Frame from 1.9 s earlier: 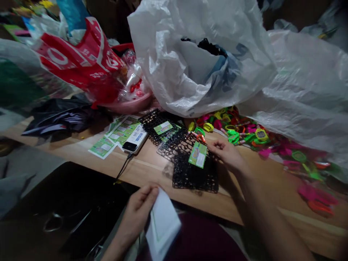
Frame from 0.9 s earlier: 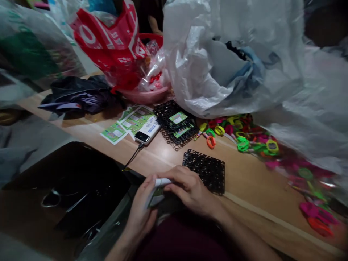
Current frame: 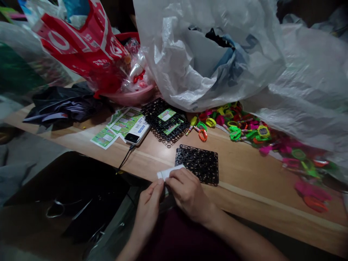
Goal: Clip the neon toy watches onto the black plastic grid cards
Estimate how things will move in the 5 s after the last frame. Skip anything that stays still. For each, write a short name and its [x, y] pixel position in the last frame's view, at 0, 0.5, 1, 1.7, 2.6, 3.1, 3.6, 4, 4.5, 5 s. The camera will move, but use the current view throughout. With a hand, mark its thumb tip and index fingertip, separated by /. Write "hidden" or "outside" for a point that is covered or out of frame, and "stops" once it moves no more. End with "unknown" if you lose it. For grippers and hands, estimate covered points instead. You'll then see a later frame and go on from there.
black plastic grid card: [198, 164] [198, 164] [198, 164] [195, 164] hidden hidden [215, 147] [172, 119] [167, 118] [167, 118]
green label sheet with white backing: [170, 175] [174, 171] [176, 171] [209, 209] [144, 207] hidden hidden hidden hidden hidden
left hand: [165, 181]/[168, 189] [168, 181]/[171, 191] [170, 182]/[173, 192] [198, 206]/[204, 206] [142, 194]/[142, 206] unknown
right hand: [168, 184]/[166, 189] [174, 184]/[167, 187] [174, 186]/[169, 188] [208, 159]/[212, 159] unknown

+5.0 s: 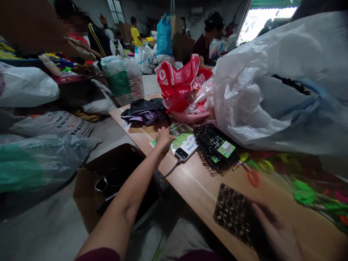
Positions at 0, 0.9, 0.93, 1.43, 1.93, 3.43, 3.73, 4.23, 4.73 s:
black plastic grid card: [237, 215] [237, 215] [237, 215] [237, 215] [237, 215] [241, 212] [228, 165] [197, 150] [197, 150]
green label sheet with white backing: [177, 134] [225, 180] [224, 184] [236, 205] [241, 219] outside [219, 228] [220, 205] [209, 208]
left hand: [175, 132]/[171, 130] [217, 187]/[207, 179] [221, 190]/[210, 178] [233, 202]/[224, 181] [240, 205]/[233, 202] [248, 250]/[260, 256] [219, 191]/[210, 195] [223, 187]/[212, 189] [214, 185]/[212, 187]
right hand: [253, 205]/[250, 202] [235, 188]/[239, 169] [236, 189]/[239, 172] [251, 204]/[246, 196] [251, 209]/[243, 194] [275, 206]/[274, 210] [268, 170]/[269, 177] [233, 180]/[228, 169] [219, 193]/[218, 196]

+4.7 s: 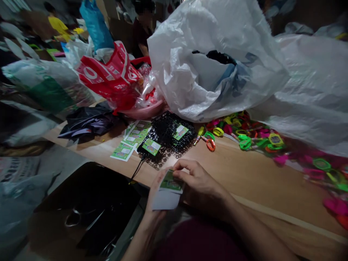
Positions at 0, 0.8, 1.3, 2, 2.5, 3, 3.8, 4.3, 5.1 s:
black plastic grid card: hidden hidden hidden hidden hidden [77, 227] [155, 205] [221, 164] [231, 161]
green label sheet with white backing: [168, 191] [180, 196] [180, 187] [176, 185] [176, 185] [176, 185] [176, 185] [181, 183] [170, 188]
green label sticker: hidden hidden hidden [215, 178] [209, 183] [185, 187] [164, 202] [224, 161] [232, 157]
left hand: [167, 170]/[172, 171] [175, 175]/[175, 183] [168, 172]/[167, 166] [121, 203]/[116, 204] [100, 208]/[96, 209] [59, 196]/[81, 191] [128, 163]/[143, 169] [173, 173]/[177, 168] [161, 163]/[159, 161]
right hand: [174, 174]/[173, 177] [181, 185]/[174, 181] unknown

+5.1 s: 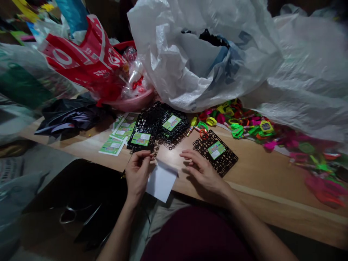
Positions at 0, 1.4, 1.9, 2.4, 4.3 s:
green label sheet with white backing: [162, 181] [175, 178] [181, 192] [168, 213] hidden
left hand: [152, 156]/[149, 154] [175, 176]/[170, 171] [177, 175]/[180, 176] [170, 181]/[175, 186] [46, 222]/[55, 224]
right hand: [188, 169]/[180, 157] [183, 175]/[178, 171] [184, 174]/[174, 166] [177, 188]/[167, 179] [155, 193]/[161, 190]

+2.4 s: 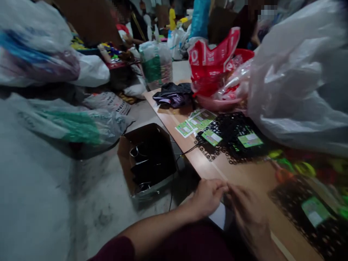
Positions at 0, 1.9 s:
left hand: [228, 188]/[229, 196] [137, 146]/[138, 151]
right hand: [231, 199]/[229, 185] [211, 186]/[214, 188]

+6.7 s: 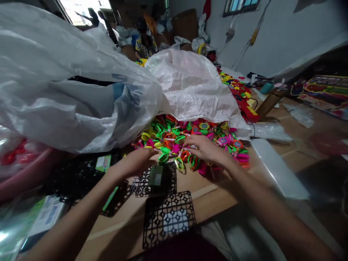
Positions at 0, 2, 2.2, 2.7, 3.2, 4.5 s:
black plastic grid card: [169, 219] [169, 219] [169, 219] [173, 207] [173, 204] [172, 209]
yellow toy watch: [180, 165] [180, 165] [177, 168] [164, 175] [157, 189] [153, 197]
green toy watch: hidden hidden hidden [172, 172] [172, 172] [161, 183]
right hand: [189, 147]/[184, 148] [182, 156]/[178, 157] [182, 162]/[177, 162] [156, 189]/[159, 186] [159, 195]/[157, 195] [166, 193]/[156, 195]

